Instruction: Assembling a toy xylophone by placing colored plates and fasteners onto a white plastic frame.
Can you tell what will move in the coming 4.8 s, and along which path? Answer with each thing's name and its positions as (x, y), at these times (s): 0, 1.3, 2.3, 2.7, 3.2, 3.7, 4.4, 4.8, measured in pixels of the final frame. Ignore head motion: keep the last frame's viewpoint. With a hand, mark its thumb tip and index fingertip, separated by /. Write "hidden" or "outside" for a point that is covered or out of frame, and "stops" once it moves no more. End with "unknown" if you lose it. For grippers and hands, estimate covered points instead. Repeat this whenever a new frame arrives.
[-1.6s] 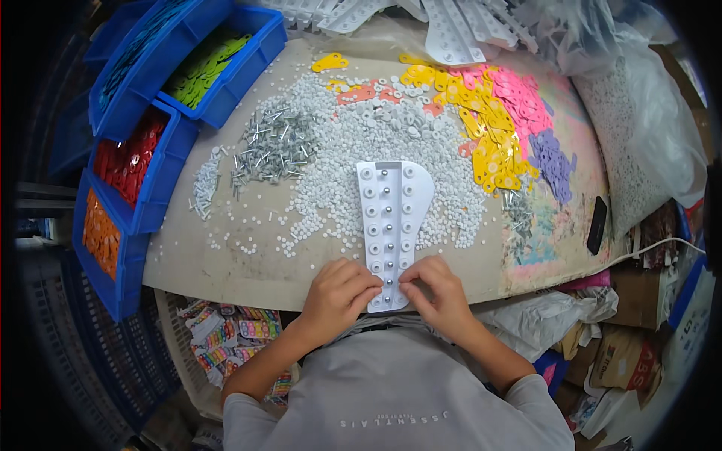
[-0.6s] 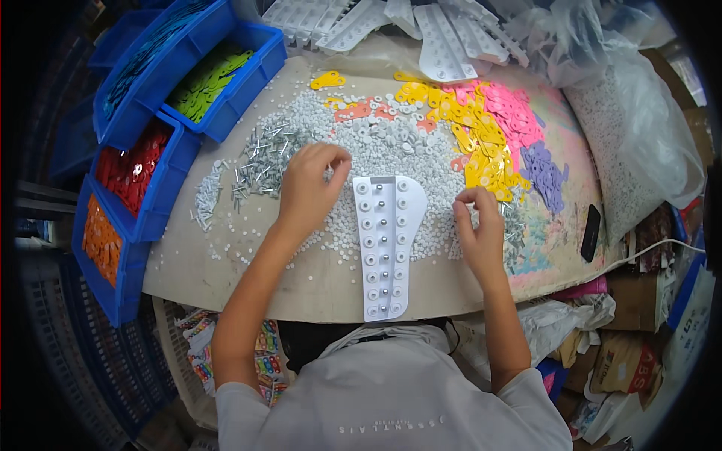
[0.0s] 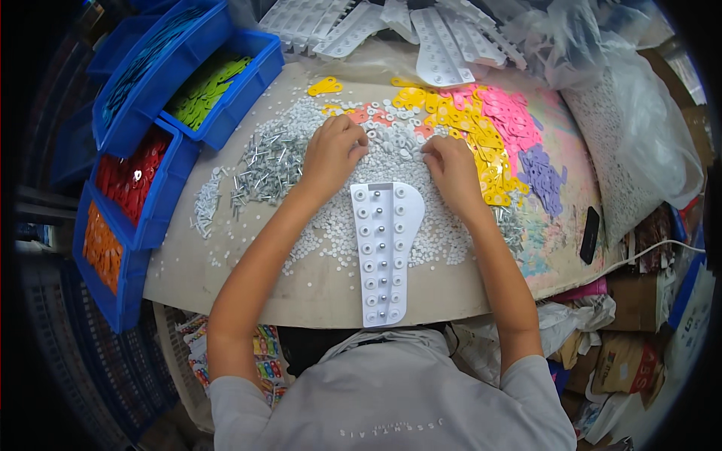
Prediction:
orange xylophone plate: hidden hidden hidden hidden hidden (117, 256) (130, 262) (306, 190)
red xylophone plate: hidden hidden hidden hidden hidden (135, 173) (392, 188) (370, 206)
left hand: (363, 148)/(362, 142) (375, 314)/(374, 308) (167, 270)/(153, 260) (138, 272)/(129, 264) (143, 268)/(141, 265) (109, 249)/(115, 248) (129, 259)/(130, 251) (296, 203)/(295, 201)
right hand: (428, 158)/(430, 153) (399, 310)/(402, 305) (195, 234)/(182, 220) (159, 204)/(163, 193) (162, 201)/(165, 189) (138, 163)/(140, 166) (401, 194)/(406, 192) (381, 204)/(383, 199)

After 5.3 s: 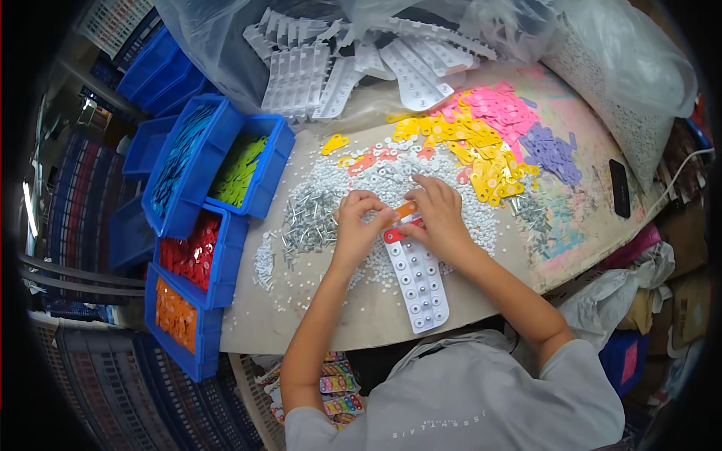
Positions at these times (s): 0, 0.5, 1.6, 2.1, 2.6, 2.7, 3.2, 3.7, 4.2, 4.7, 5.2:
blue xylophone plate: hidden hidden hidden (177, 179) (167, 183) (170, 181) (285, 193) (400, 248) (408, 244) stops
green xylophone plate: hidden hidden hidden (237, 169) (236, 156) (249, 159) (416, 242) (407, 263) (413, 260) stops
left hand: (390, 214)/(385, 213) (356, 195)/(328, 172) (193, 185)/(182, 177) (184, 185)/(181, 177) (166, 181)/(169, 175) (165, 182)/(168, 177) (269, 202)/(270, 199) (383, 253)/(380, 253) (403, 246)/(394, 238) (347, 166)/(346, 162) (359, 164)/(355, 161)
right hand: (404, 230)/(408, 199) (404, 231)/(412, 194) (259, 194)/(257, 177) (243, 169)/(244, 168) (238, 151)/(241, 149) (250, 155)/(252, 152) (432, 236)/(433, 230) (416, 260)/(419, 245) (414, 261)/(422, 226) (415, 262)/(421, 235) (464, 161)/(465, 156)

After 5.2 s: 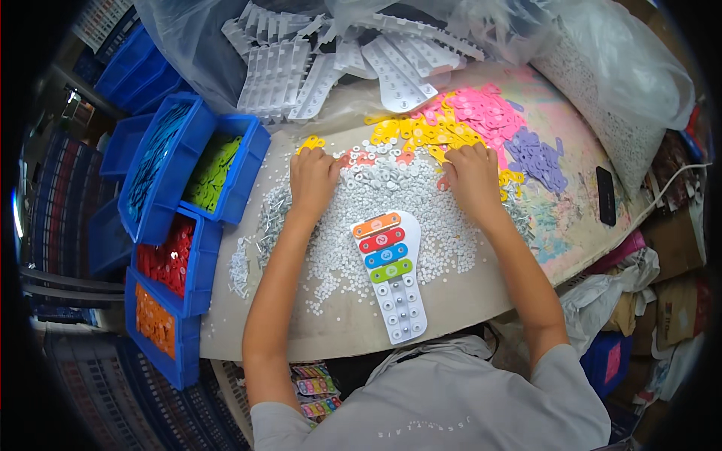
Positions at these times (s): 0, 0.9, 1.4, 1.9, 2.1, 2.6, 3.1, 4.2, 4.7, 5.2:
salmon xylophone plate: (342, 162) (341, 266) (381, 287) (405, 284) (400, 285) stops
yellow xylophone plate: hidden (425, 264) (393, 304) (402, 301) stops
pink xylophone plate: hidden hidden hidden hidden hidden hidden (497, 138) (404, 316) stops
left hand: (336, 167)/(332, 164) (341, 266)/(340, 265) (376, 286)/(374, 281) (398, 285)/(392, 280) (393, 285)/(385, 280) (359, 307)/(354, 304) (358, 303)/(357, 301) (395, 314)/(371, 292) (403, 341)/(369, 305) (401, 336)/(371, 304)
right hand: (445, 167)/(447, 162) (444, 258)/(439, 254) (409, 298)/(415, 291) (409, 296)/(426, 287) (407, 298)/(426, 288) (507, 150)/(500, 140) (499, 141)/(498, 132) (417, 310)/(427, 300) (526, 206)/(529, 201) (554, 192)/(560, 181)

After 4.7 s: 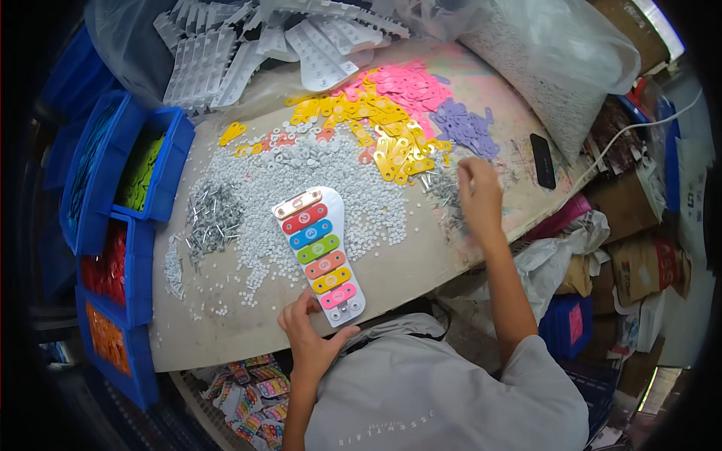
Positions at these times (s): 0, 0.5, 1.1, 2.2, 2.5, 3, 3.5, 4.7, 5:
purple xylophone plate: hidden (488, 157) (466, 195) (344, 307) stops
small white pin: hidden hidden hidden hidden hidden hidden (204, 310) (284, 202) (286, 205)
left hand: (347, 325)/(304, 290) (344, 321)/(306, 289) (334, 319)/(300, 292) (339, 306)/(313, 283) (205, 295)/(203, 294) (182, 300)/(179, 300) (206, 292)/(204, 292) (283, 203)/(287, 202) (285, 201)/(285, 205)
right hand: (456, 174)/(459, 169) (487, 161)/(492, 150) (474, 191)/(469, 183) (363, 296)/(380, 284) (382, 262)/(387, 269) (378, 265)/(381, 266) (462, 168)/(465, 165) (324, 186)/(328, 179) (320, 188)/(329, 182)

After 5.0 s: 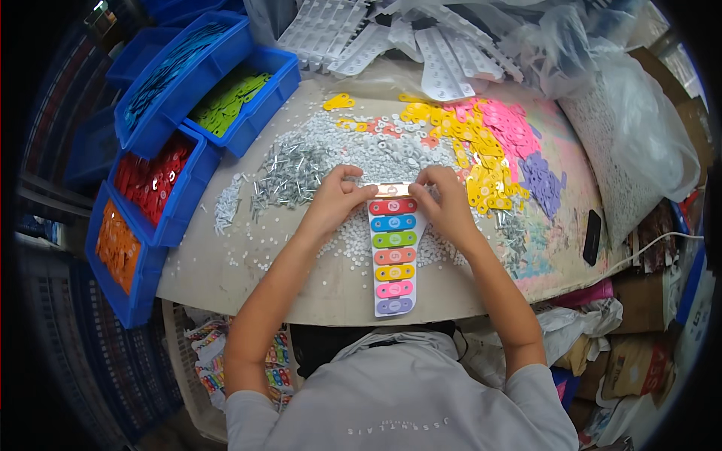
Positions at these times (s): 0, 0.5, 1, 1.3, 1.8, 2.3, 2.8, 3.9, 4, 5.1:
small white pin: hidden hidden hidden hidden hidden (331, 187) (375, 204) hidden hidden (379, 207)
small white pin: hidden hidden hidden hidden hidden hidden (466, 201) hidden hidden (413, 205)
left hand: (375, 186)/(371, 189) (385, 189)/(372, 194) (322, 185)/(316, 182) (240, 173)/(239, 168) (246, 179)/(244, 177) (329, 191)/(328, 188) (374, 204)/(376, 205) (390, 208)/(373, 202) (390, 208)/(373, 201) (336, 159)/(334, 158)
right hand: (412, 188)/(422, 185) (409, 190)/(426, 198) (493, 178)/(496, 182) (524, 205)/(527, 204) (523, 208)/(525, 206) (523, 209)/(524, 206) (471, 203)/(472, 202) (411, 204)/(424, 197) (411, 204)/(423, 196) (528, 218)/(529, 213)

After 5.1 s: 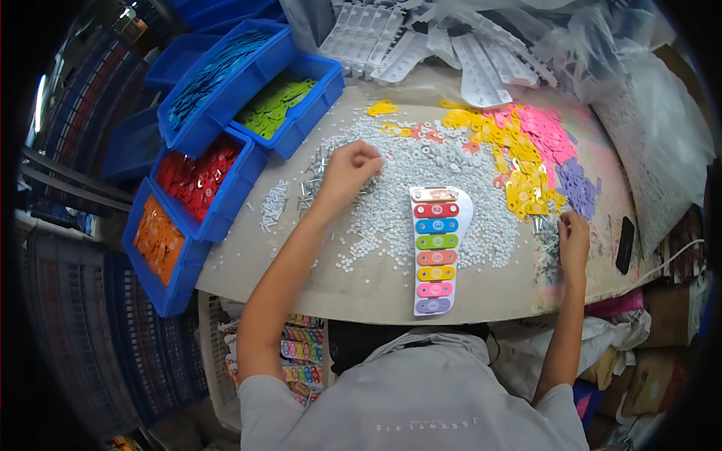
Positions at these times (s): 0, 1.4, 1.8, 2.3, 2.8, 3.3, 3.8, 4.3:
small white pin: hidden (312, 208) (418, 223) stops
small white pin: hidden (480, 220) (451, 221) stops
left hand: (379, 164)/(377, 162) (300, 205)/(304, 202) (408, 225)/(412, 222) (423, 221)/(408, 206) (427, 222)/(416, 203) (276, 196)/(280, 182) (242, 213)/(242, 207) (350, 255)/(351, 251)
right hand: (562, 223)/(564, 218) (481, 225)/(485, 219) (453, 224)/(458, 219) (446, 226)/(465, 203) (446, 225)/(463, 203) (500, 227)/(503, 221) (569, 230)/(569, 228) (558, 215)/(561, 219)

